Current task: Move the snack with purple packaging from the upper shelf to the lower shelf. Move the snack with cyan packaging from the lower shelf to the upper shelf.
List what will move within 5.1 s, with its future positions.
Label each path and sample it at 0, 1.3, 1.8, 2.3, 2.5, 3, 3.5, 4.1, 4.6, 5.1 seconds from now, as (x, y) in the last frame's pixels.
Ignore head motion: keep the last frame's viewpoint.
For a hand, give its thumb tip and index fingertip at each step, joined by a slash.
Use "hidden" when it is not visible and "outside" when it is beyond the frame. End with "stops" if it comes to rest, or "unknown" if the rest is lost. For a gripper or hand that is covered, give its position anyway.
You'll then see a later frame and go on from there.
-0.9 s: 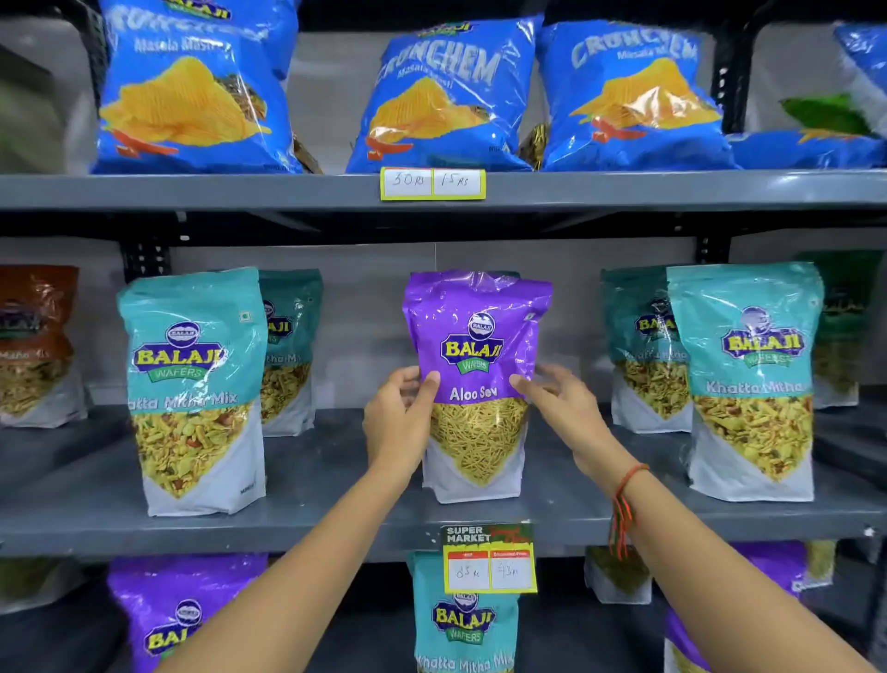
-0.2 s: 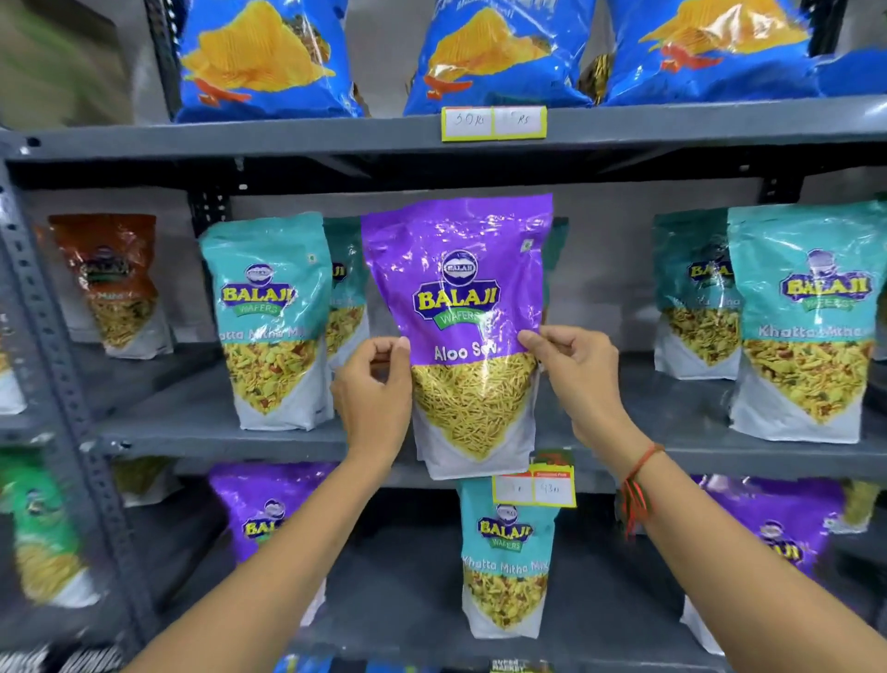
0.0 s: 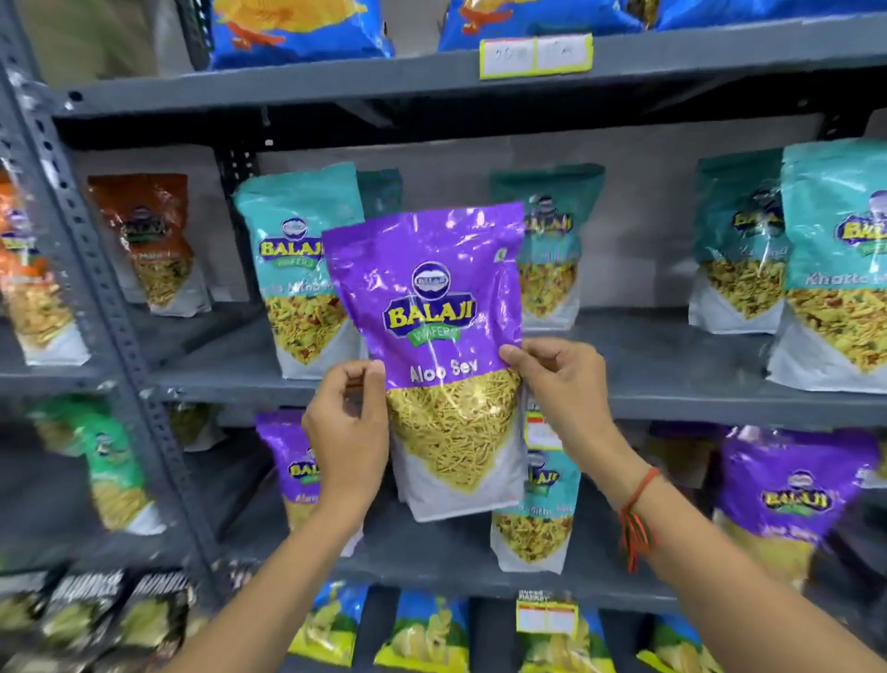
purple Balaji Aloo Sev pouch: (441, 361) (419, 475) stops
cyan Balaji Khatta Mitha pouch: (541, 502) (541, 502) (532, 496) (533, 558) (535, 536) (527, 258) (515, 281) (520, 281) (562, 277) (566, 272)
left hand: (374, 365)/(384, 373) (433, 491)/(423, 497) (500, 484)/(494, 493) (493, 550)/(491, 574) (484, 525)/(482, 542) (472, 241)/(471, 264) (472, 259)/(473, 268) (503, 367)/(481, 335) (547, 361)/(522, 324) (458, 362)/(437, 337)
right hand: (504, 349)/(499, 361) (477, 496)/(480, 488) (566, 492)/(572, 508) (575, 546)/(603, 586) (590, 512)/(594, 541) (585, 230)/(593, 267) (561, 259)/(562, 276) (526, 371)/(540, 325) (572, 368)/(580, 320) (563, 377)/(589, 356)

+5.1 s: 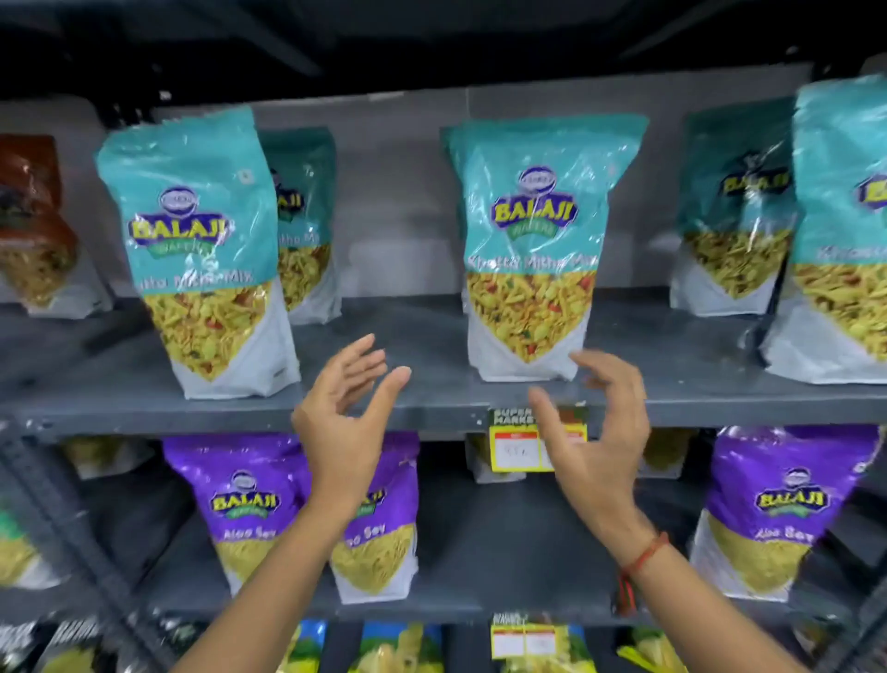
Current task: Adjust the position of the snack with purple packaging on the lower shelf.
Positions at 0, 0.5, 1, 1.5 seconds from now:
purple Balaji Aloo Sev pouch: (377, 522) (365, 516) (398, 511) (502, 509)
left hand: (404, 374)/(375, 341) (333, 597)/(317, 565) (392, 559)/(368, 536) (497, 553)/(475, 532)
right hand: (538, 389)/(570, 359) (397, 570)/(411, 521) (417, 567)/(426, 528) (521, 559)/(531, 527)

